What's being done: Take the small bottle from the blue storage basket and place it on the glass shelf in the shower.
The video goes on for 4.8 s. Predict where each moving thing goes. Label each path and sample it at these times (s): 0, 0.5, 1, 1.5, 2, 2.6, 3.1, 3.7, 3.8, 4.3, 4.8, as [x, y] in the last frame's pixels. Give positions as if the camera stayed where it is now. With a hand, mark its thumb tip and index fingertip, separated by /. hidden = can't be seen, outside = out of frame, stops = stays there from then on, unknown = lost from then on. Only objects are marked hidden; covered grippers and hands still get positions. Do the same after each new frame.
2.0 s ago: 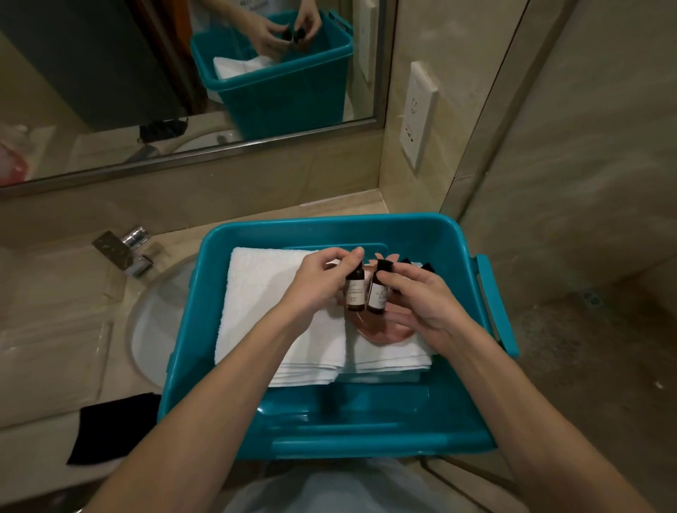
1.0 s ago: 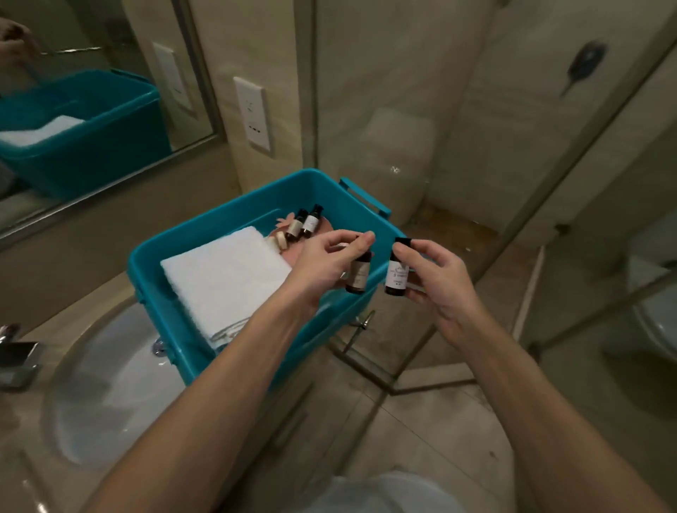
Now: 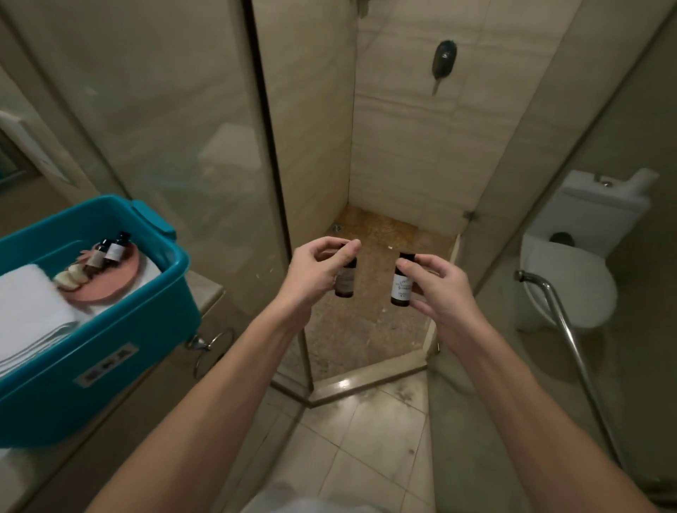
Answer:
small dark bottle with beige label: [345, 277] [393, 162] [428, 53] outside outside outside outside outside stops
small dark bottle with white label: [402, 282] [439, 183] [456, 73] outside outside outside outside outside outside outside outside
left hand: [358, 242]/[358, 249] [410, 128]/[405, 143] [444, 15]/[438, 29] outside outside outside outside outside outside outside outside
right hand: [400, 260]/[404, 257] [435, 166]/[443, 167] [457, 55]/[464, 61] outside outside outside outside outside outside outside outside

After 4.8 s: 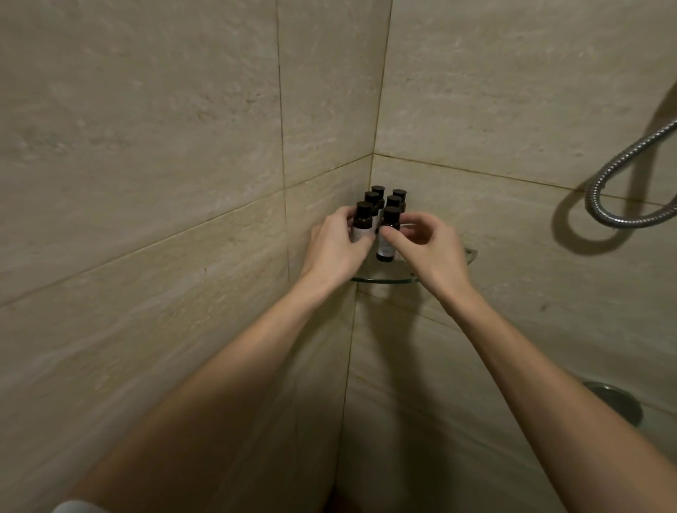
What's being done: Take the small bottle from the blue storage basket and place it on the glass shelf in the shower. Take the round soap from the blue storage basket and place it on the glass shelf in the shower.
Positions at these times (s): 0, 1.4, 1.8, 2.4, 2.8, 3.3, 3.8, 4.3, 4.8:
left hand: [372, 229]/[360, 205] [364, 236]/[351, 216] [365, 236]/[351, 216] [365, 236]/[351, 215] [364, 237]/[349, 216] [350, 297]/[344, 268] outside/[317, 503] outside outside
right hand: [383, 226]/[395, 216] [376, 240]/[385, 231] [375, 239]/[385, 232] [377, 238]/[385, 232] [377, 239]/[386, 230] [422, 271]/[426, 256] [457, 489]/[456, 474] outside outside

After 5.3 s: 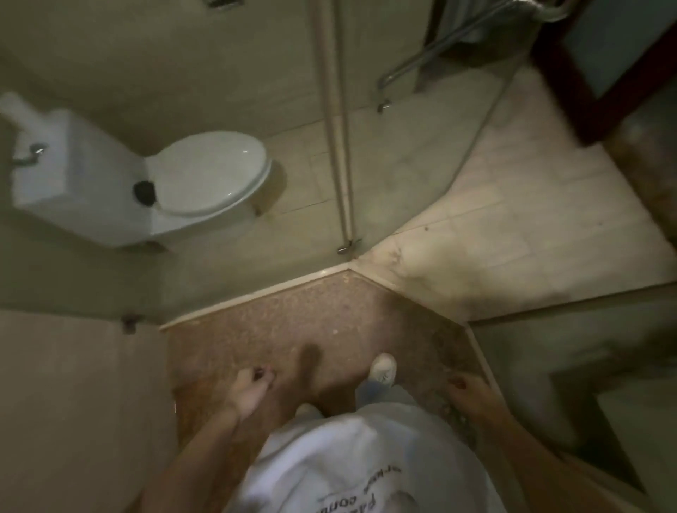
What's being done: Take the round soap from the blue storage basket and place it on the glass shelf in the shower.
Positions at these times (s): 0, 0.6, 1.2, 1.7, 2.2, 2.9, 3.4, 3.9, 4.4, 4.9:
left hand: [268, 375]/[265, 378] [379, 249]/[377, 254] [506, 142]/[504, 142] [559, 124]/[556, 125] outside outside outside outside outside outside
right hand: [443, 393]/[442, 392] [523, 290]/[521, 293] [558, 247]/[554, 255] outside outside outside outside outside outside outside

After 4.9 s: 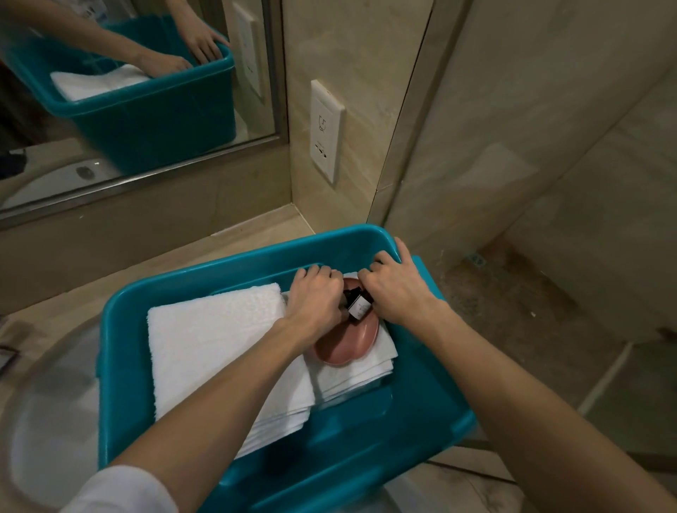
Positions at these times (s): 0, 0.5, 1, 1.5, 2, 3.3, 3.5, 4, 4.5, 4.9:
small dark bottle with beige label: [348, 295] [347, 285] [327, 268] [309, 266] [293, 305] outside outside outside outside outside
small dark bottle with white label: [360, 307] [360, 301] [353, 302] [349, 274] [345, 287] outside outside outside outside outside
left hand: [346, 304]/[335, 279] [359, 301]/[346, 284] [336, 272]/[324, 255] [313, 262]/[301, 256] [298, 291]/[284, 291] outside outside outside outside outside
right hand: [376, 289]/[372, 283] [361, 299]/[365, 282] [354, 296]/[358, 288] [358, 266]/[360, 259] [349, 271]/[344, 267] outside outside outside outside outside

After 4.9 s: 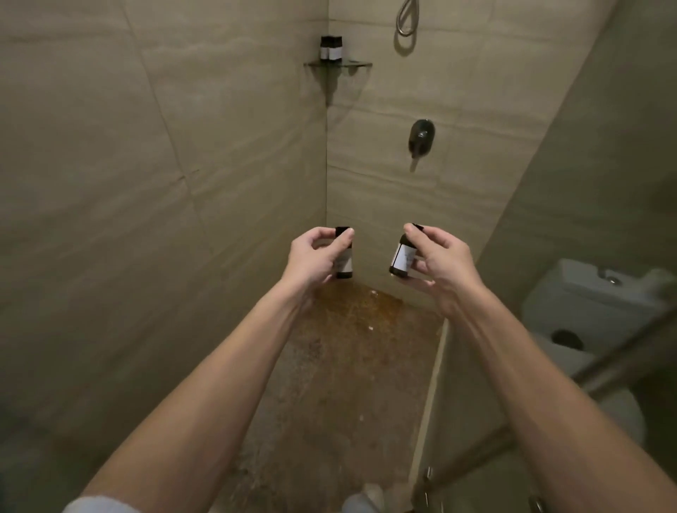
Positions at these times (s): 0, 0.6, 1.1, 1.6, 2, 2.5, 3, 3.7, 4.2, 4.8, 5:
small dark bottle with beige label: [343, 255] [329, 104] [304, 54] [313, 44] [321, 46] [322, 54] stops
small dark bottle with white label: [404, 255] [373, 111] [337, 55] [337, 45] [335, 46] [333, 54] stops
left hand: [354, 232]/[345, 237] [336, 81]/[329, 83] [308, 34]/[303, 34] [315, 30]/[312, 28] [324, 33]/[320, 32] [323, 43]/[321, 40] [327, 56]/[321, 43] [324, 57]/[314, 44] [324, 57]/[314, 45] [318, 88]/[315, 78] [320, 139]/[319, 137]
right hand: [403, 225]/[404, 230] [371, 95]/[371, 95] [332, 39]/[340, 38] [332, 32]/[338, 31] [330, 36]/[334, 34] [329, 43]/[333, 43] [334, 52]/[339, 50] [330, 60]/[335, 61] [327, 57]/[335, 61] [345, 86]/[345, 82] [347, 138]/[347, 138]

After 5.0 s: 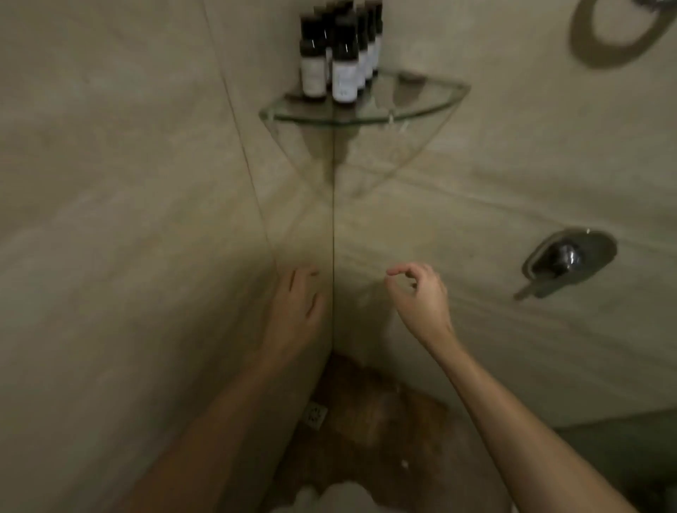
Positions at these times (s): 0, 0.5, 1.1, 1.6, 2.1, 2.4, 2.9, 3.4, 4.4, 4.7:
left hand: [320, 290]/[316, 272] [249, 477]/[249, 468] [328, 509]/[330, 512] outside outside outside unknown
right hand: [389, 280]/[388, 274] outside outside outside outside unknown

